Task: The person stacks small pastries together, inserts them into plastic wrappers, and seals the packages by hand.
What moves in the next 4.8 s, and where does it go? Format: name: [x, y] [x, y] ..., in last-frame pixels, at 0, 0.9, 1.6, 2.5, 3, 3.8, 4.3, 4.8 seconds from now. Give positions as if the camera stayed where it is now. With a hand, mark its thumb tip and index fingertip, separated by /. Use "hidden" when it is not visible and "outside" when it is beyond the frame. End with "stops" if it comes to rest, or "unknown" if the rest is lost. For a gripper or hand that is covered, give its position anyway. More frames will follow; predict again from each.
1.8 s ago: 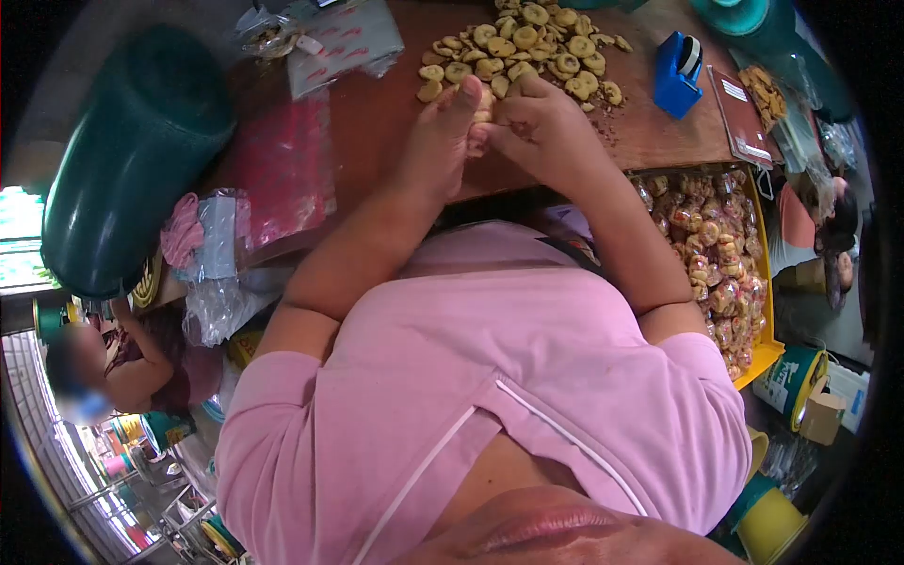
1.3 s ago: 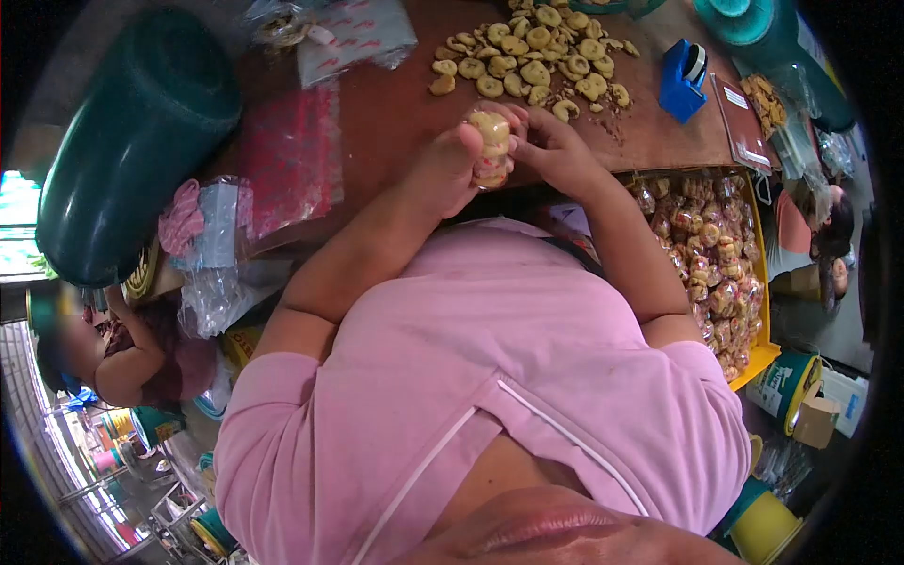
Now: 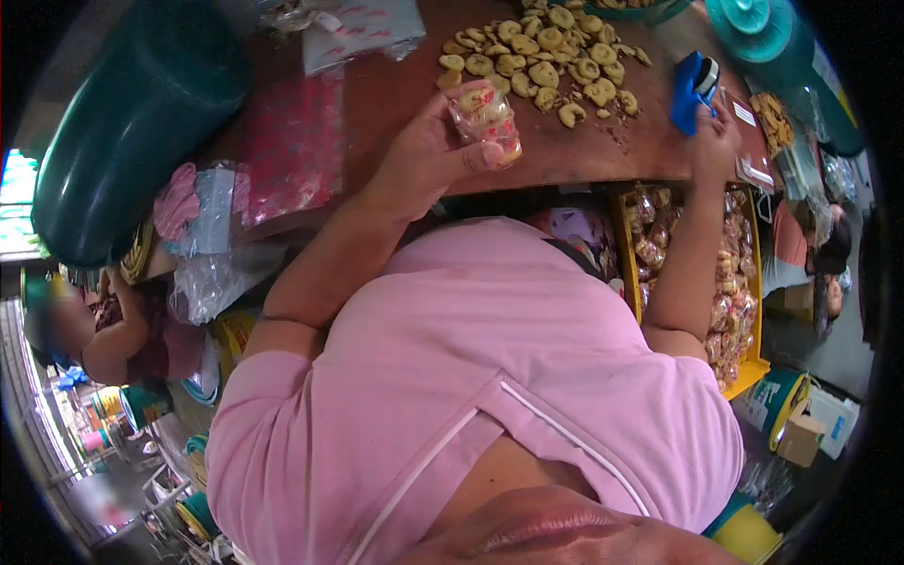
wrapped pack of pastries: [484, 123] [769, 350] hidden hidden hidden hidden hidden hidden
clear plastic wrapper with red print: hidden hidden hidden hidden [293, 149] [420, 147] [391, 141] [391, 141]
right hand: [695, 104]/[708, 98] [771, 330]/[787, 351] [724, 179]/[745, 168] [539, 140]/[534, 121] [543, 140]/[542, 130] [547, 145]/[544, 137] [540, 139]/[537, 131] [542, 139]/[541, 133]

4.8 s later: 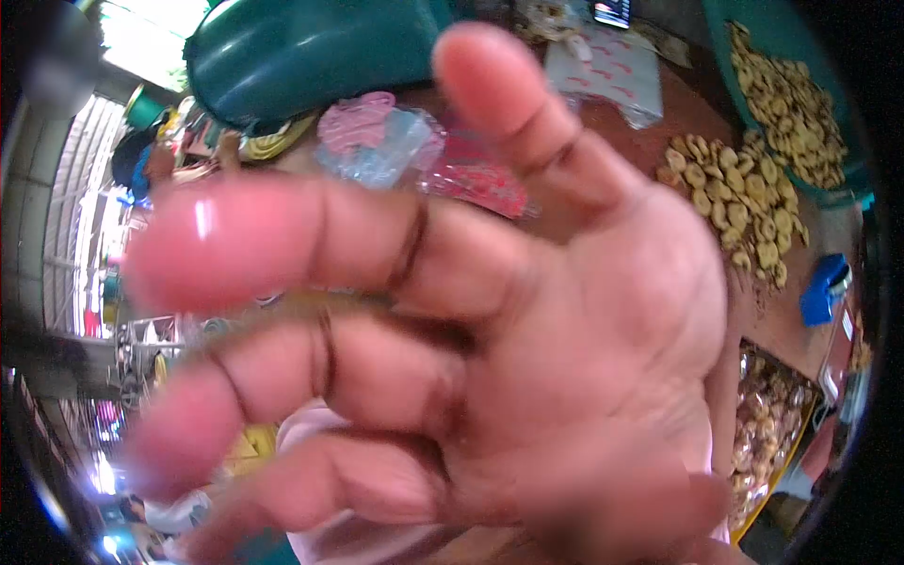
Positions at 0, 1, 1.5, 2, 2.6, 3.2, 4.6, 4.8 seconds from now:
stack of small round pastries: hidden [669, 220] [669, 225] [672, 225] [668, 240] [625, 147] [626, 164] [632, 174]
left hand: outside [642, 159]/[641, 148] [642, 141]/[642, 138] [641, 136]/[642, 134] [640, 139]/[644, 138] [617, 109]/[638, 136] [618, 111]/[639, 140] [629, 121]/[648, 147]
right hand: [713, 271]/[714, 264] [689, 227]/[694, 213] [698, 187]/[698, 155] [686, 225]/[682, 207] [664, 247]/[668, 215] [724, 173]/[738, 165] [683, 141]/[687, 124] [651, 160]/[660, 147]

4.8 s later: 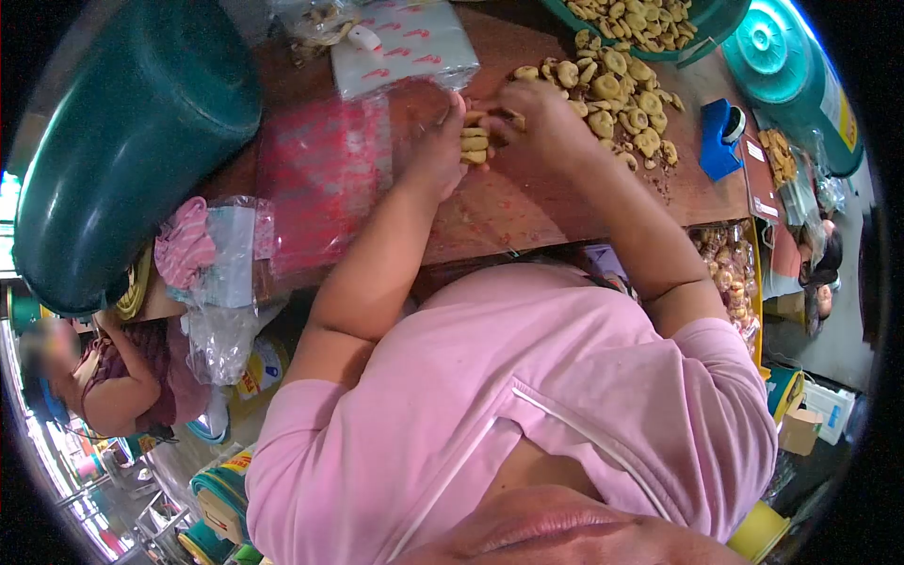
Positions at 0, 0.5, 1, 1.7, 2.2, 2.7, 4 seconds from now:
stack of small round pastries: [475, 143] [468, 135] [483, 136] [513, 140] [543, 157] [505, 162] [571, 186]
clear plastic wrapper with red print: [492, 206] [492, 206] [492, 206] [492, 206] [481, 230] [477, 168] [499, 168]
left hand: [449, 95]/[480, 110] [448, 91]/[481, 112] [461, 99]/[490, 109] [483, 88]/[525, 115] [487, 164]/[468, 148] [494, 203]/[469, 170] [481, 188]/[489, 176]
right hand: [490, 125]/[494, 106] [530, 77]/[531, 59] [494, 122]/[497, 98] [500, 169]/[500, 101] [530, 192]/[542, 124] [521, 181]/[491, 151] [564, 209]/[577, 156]

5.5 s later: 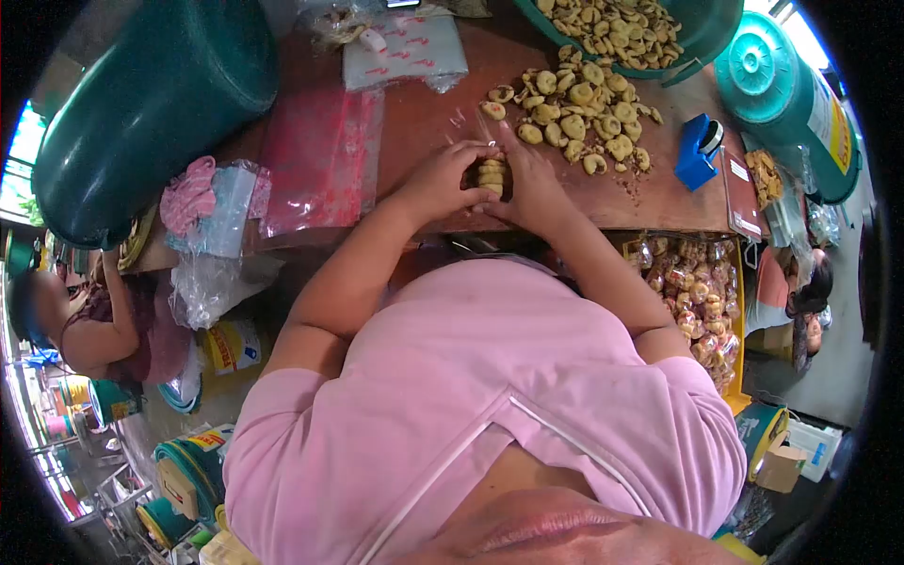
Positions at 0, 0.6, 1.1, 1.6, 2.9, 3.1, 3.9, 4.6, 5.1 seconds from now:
clear plastic wrapper with red print: [477, 162] [486, 170] [487, 173] [473, 185] [458, 193] [454, 192] [457, 175] [450, 181] [476, 161]
left hand: [493, 196]/[492, 151] [490, 194]/[495, 151] [487, 200]/[498, 154] [482, 198]/[492, 142] [448, 194]/[466, 144] [435, 192]/[453, 152] [440, 177]/[440, 170] [437, 210]/[434, 201] [452, 179]/[458, 167]
right hand: [485, 204]/[501, 122] [563, 204]/[558, 193] [528, 158]/[525, 159] [485, 192]/[485, 172] [466, 195]/[464, 183] [457, 191]/[459, 180] [467, 191]/[466, 179] [460, 189]/[459, 179] [464, 186]/[467, 173]

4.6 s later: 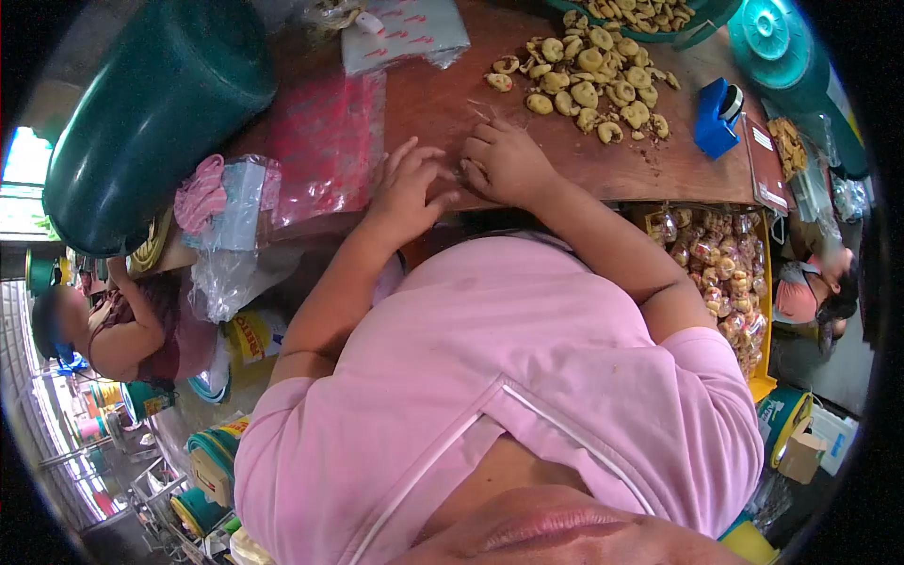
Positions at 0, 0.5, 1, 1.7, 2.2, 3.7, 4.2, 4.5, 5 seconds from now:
clear plastic wrapper with red print: [458, 158] [483, 136] [472, 133] [486, 152] [497, 159] [510, 171] [500, 168] [505, 171] [499, 176]
left hand: [446, 188]/[443, 180] [460, 156]/[465, 143] [444, 109]/[430, 102] [483, 182]/[468, 144] [500, 176]/[481, 146] [498, 184]/[493, 154] [503, 179]/[492, 151] [497, 176]/[492, 154] [491, 183]/[490, 160]
right hand: [467, 166]/[466, 155] [472, 163]/[474, 148] [476, 180]/[456, 151] [501, 187]/[485, 167] [506, 202]/[495, 141] [533, 204]/[526, 192] [518, 165]/[519, 153] [518, 157]/[521, 138] [511, 154]/[508, 140]

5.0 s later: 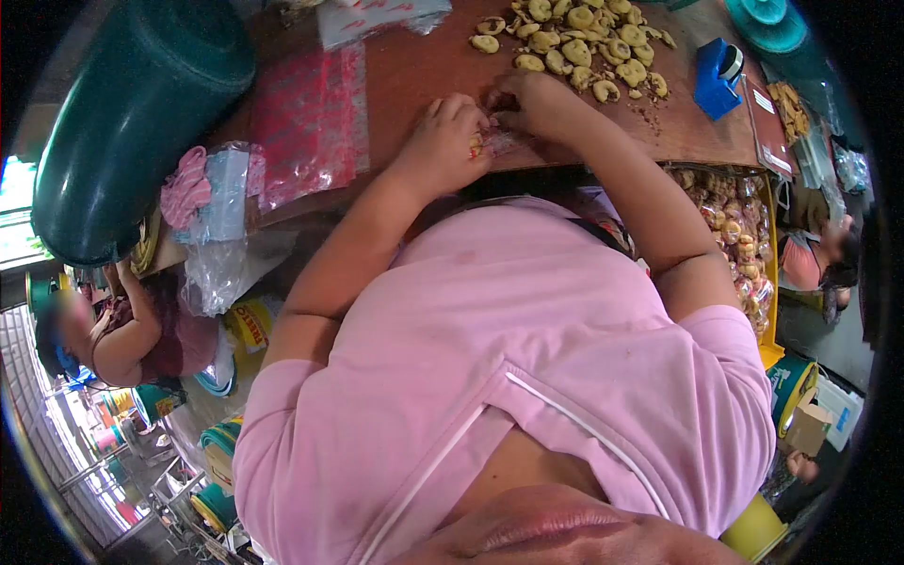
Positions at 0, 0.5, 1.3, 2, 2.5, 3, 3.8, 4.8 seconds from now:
stack of small round pastries: [476, 143] [475, 139] [473, 143] [472, 146] [483, 150] [494, 146] [506, 122] [520, 110]
clear plastic wrapper with red print: [490, 140] [487, 141] [490, 144] [489, 142] [495, 150] [500, 149] [506, 133] [521, 116]
left hand: [483, 148]/[480, 124] [485, 150]/[474, 112] [487, 154]/[477, 129] [494, 159]/[486, 134] [506, 177]/[492, 140] [516, 176]/[496, 144] [521, 154]/[508, 140] [511, 154]/[541, 142]
right hand: [502, 117]/[498, 103] [507, 120]/[497, 111] [520, 139]/[515, 127] [517, 118]/[510, 109] [528, 147]/[522, 136] [521, 147]/[524, 137] [522, 150]/[519, 139] [633, 112]/[633, 99]

